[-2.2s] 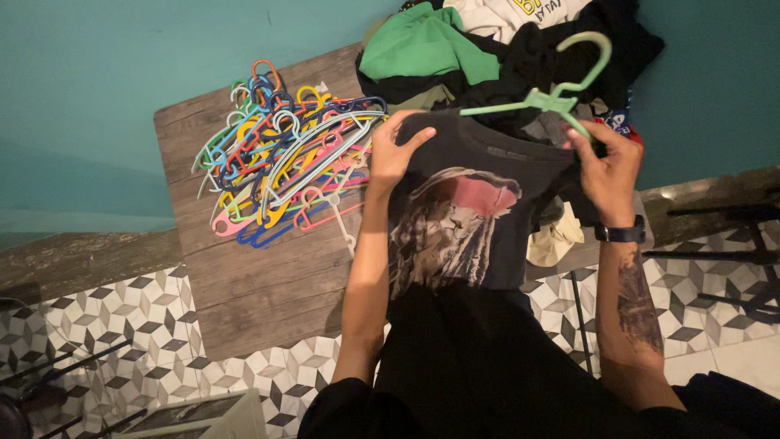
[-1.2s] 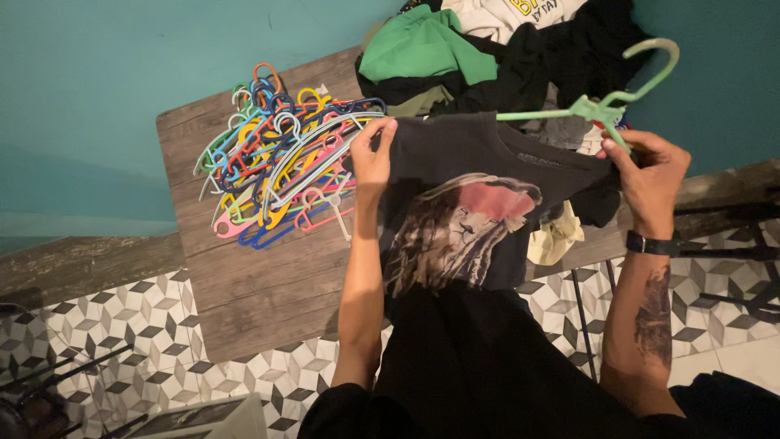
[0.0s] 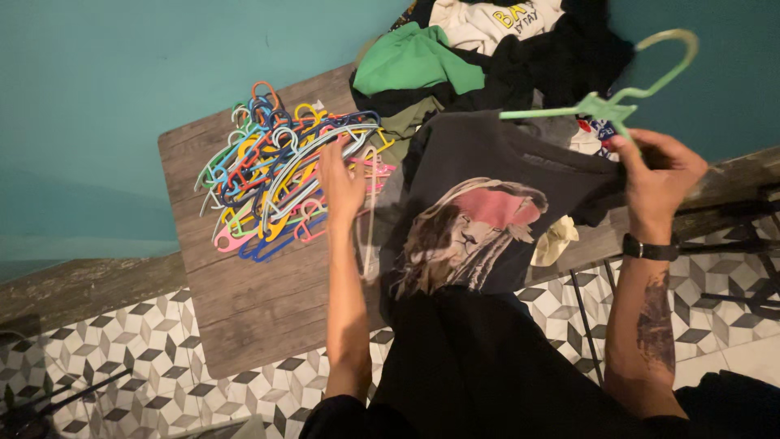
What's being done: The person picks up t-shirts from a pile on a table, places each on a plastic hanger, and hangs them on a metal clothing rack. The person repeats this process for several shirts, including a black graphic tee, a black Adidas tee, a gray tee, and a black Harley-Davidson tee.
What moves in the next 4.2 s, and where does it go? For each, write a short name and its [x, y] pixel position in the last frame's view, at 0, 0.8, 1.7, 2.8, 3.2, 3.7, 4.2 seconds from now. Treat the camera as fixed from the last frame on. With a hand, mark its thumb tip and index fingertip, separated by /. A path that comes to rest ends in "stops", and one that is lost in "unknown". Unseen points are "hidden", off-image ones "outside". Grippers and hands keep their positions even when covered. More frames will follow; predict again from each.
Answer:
black graphic t-shirt: [481, 210] [460, 214] [469, 213] [521, 201] [571, 190] [648, 181] [703, 173]
mint green plastic hanger: [602, 110] [509, 113] [518, 113] [663, 93] [718, 111] outside outside
left hand: [362, 161]/[347, 137] [438, 134]/[430, 130] [445, 140]/[433, 129] [374, 191]/[366, 164] [504, 114]/[500, 78] [645, 63]/[631, 52] [663, 8]/[641, 14]
right hand: [617, 136]/[627, 129] [588, 161]/[595, 142] [575, 144]/[583, 141] [728, 162]/[735, 145] [776, 175]/outside outside outside

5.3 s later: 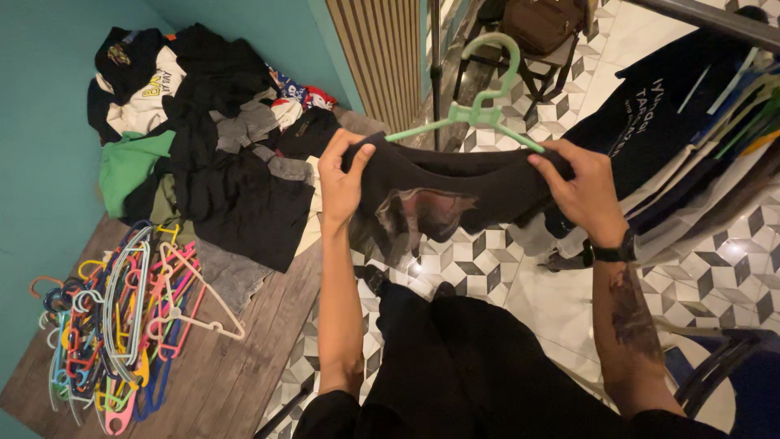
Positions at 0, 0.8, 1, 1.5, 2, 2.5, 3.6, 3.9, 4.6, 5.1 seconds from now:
black graphic t-shirt: [439, 199] [491, 201] [496, 197] [503, 192] [507, 190] [524, 168] [479, 163] [480, 158] [504, 178] [513, 212]
mint green plastic hanger: [475, 117] [556, 136] [567, 135] [570, 145] [591, 134] [676, 113] [504, 51] [506, 75] [536, 128] [560, 159]
left hand: [373, 146]/[366, 149] [416, 156]/[412, 150] [404, 151]/[405, 147] [413, 122]/[403, 90] [460, 134]/[462, 122] [390, 165]/[392, 149] [428, 70]/[415, 73] [437, 88]/[424, 86] [471, 123]/[461, 113] [501, 141]/[500, 130]
right hand: [532, 157]/[538, 145] [597, 179]/[606, 179] [604, 184]/[613, 183] [597, 199]/[604, 200] [614, 197]/[618, 196] [682, 180]/[686, 176] [545, 217]/[570, 210] [575, 258]/[611, 218] [570, 195]/[579, 194] [572, 231]/[582, 231]

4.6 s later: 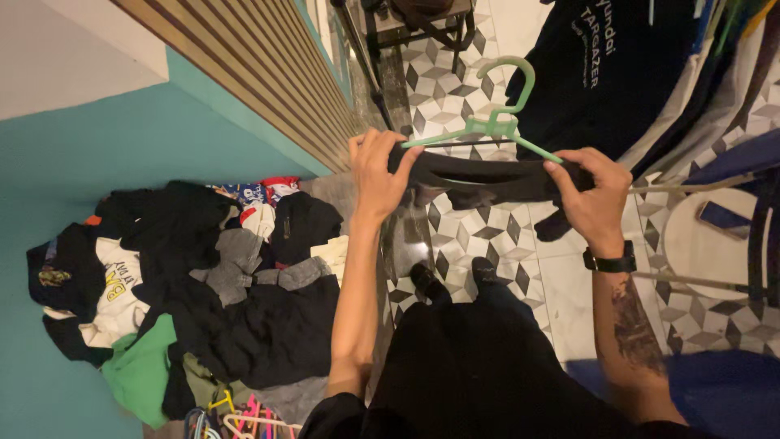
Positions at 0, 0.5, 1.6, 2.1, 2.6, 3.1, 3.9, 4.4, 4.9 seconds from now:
black graphic t-shirt: [481, 180] [503, 208] [558, 142] [550, 112] [556, 100] [562, 92] [561, 83] [558, 96] [563, 91]
mint green plastic hanger: [491, 128] [529, 137] [639, 35] outside outside outside outside stops
left hand: [420, 148]/[404, 143] [456, 144]/[448, 134] [549, 36]/[548, 15] outside outside outside [598, 124]/[600, 104] [557, 177]/[567, 155] [465, 171]/[457, 158]
right hand: [550, 160]/[558, 154] [569, 190]/[578, 184] [623, 121]/[635, 95] [623, 85]/[639, 58] [621, 64]/[637, 35] [616, 61]/[630, 44] [621, 73]/[647, 41] [625, 69]/[659, 36] [613, 134]/[620, 99]

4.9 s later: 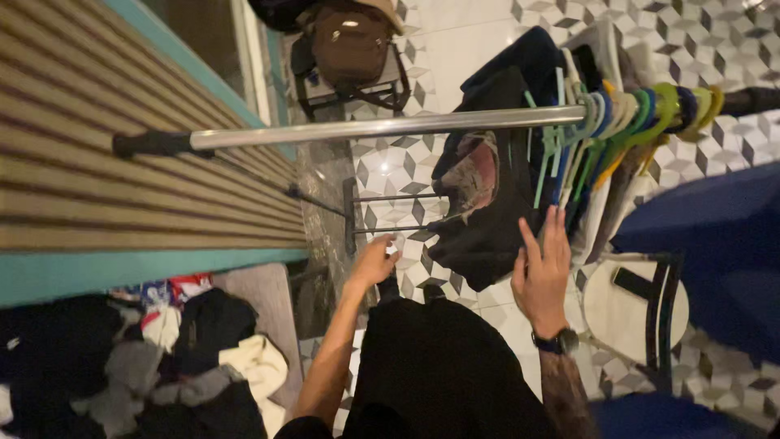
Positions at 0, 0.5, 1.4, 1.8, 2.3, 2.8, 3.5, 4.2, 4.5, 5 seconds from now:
black t-shirt with white leaf logo: [158, 421] [158, 421] [158, 421] [158, 421] [158, 421] [158, 421] outside outside outside outside
left hand: [401, 252]/[394, 235] [436, 283]/[421, 257] [385, 436]/[350, 429] outside outside outside outside outside outside outside
right hand: [523, 249]/[524, 220] [471, 283]/[462, 268] [416, 380]/[393, 363] outside outside outside outside outside outside outside

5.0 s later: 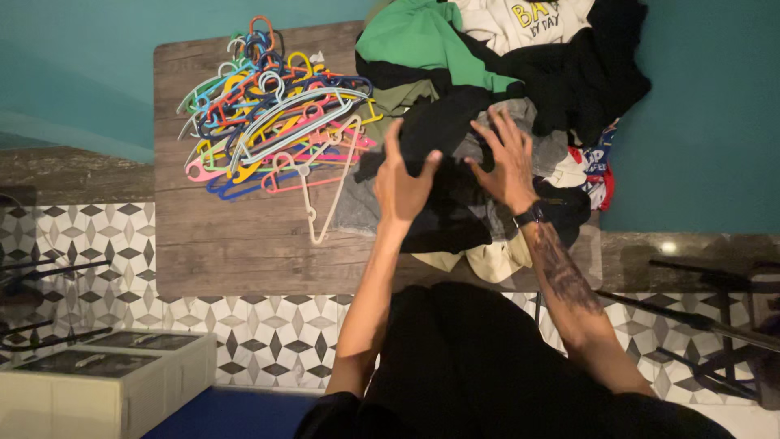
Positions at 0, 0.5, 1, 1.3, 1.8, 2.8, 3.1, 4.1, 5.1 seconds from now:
black t-shirt with white leaf logo: [441, 171] [446, 169] [440, 171] [428, 173] [421, 175] [537, 159] [501, 187] [484, 215] [457, 160]
left hand: [433, 158]/[396, 126] [449, 150]/[420, 106] [449, 139]/[454, 124] [386, 94]/[385, 80] [412, 136]/[409, 116] [425, 191]/[421, 151] [468, 199]/[467, 112] [421, 223]/[427, 195] [398, 240]/[375, 222]
right hand: [470, 162]/[474, 125] [480, 163]/[494, 129] [470, 170]/[486, 133] [472, 164]/[487, 133] [474, 152]/[487, 119] [603, 142]/[630, 98] [514, 172]/[513, 147] [567, 194]/[575, 187] [477, 244]/[488, 233]

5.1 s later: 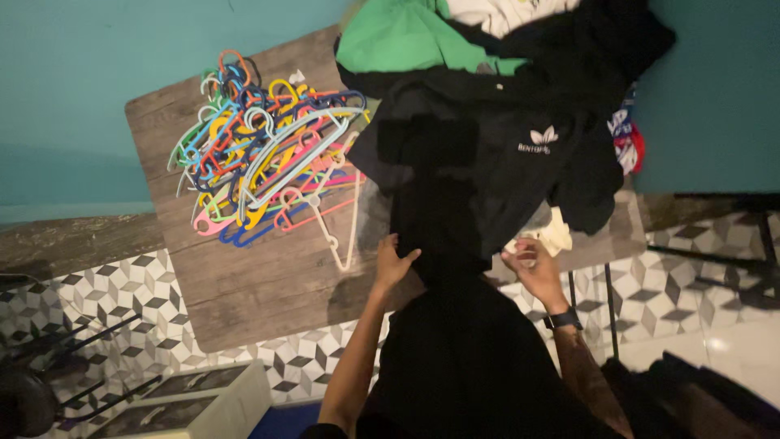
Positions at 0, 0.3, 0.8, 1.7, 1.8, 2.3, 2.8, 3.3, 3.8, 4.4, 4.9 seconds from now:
black t-shirt with white leaf logo: [481, 165] [467, 164] [473, 159] [466, 167] [469, 170] [473, 170] [493, 163] [527, 164] [535, 125] stops
pale blue plastic hanger: [286, 144] [286, 144] [286, 144] [286, 144] [286, 144] [286, 144] [286, 144] [286, 144] [286, 144] [366, 22] [360, 18]
left hand: [419, 248]/[396, 228] [410, 237]/[393, 232] [425, 232]/[400, 222] [419, 265]/[411, 259] [415, 260]/[406, 258] [388, 246]/[386, 241] [401, 248]/[394, 243] [407, 238]/[395, 224] [350, 102]/[331, 86] [345, 69]/[344, 63] [330, 74]/[332, 68]
right hand: [504, 256]/[516, 242] [474, 255]/[485, 245] [510, 240]/[507, 235] [511, 255]/[520, 250] [513, 256]/[514, 252] [544, 241]/[541, 244] [582, 239]/[594, 243] [582, 159]/[612, 133] [570, 83]/[607, 51] [567, 96]/[607, 69] [568, 97]/[604, 69]

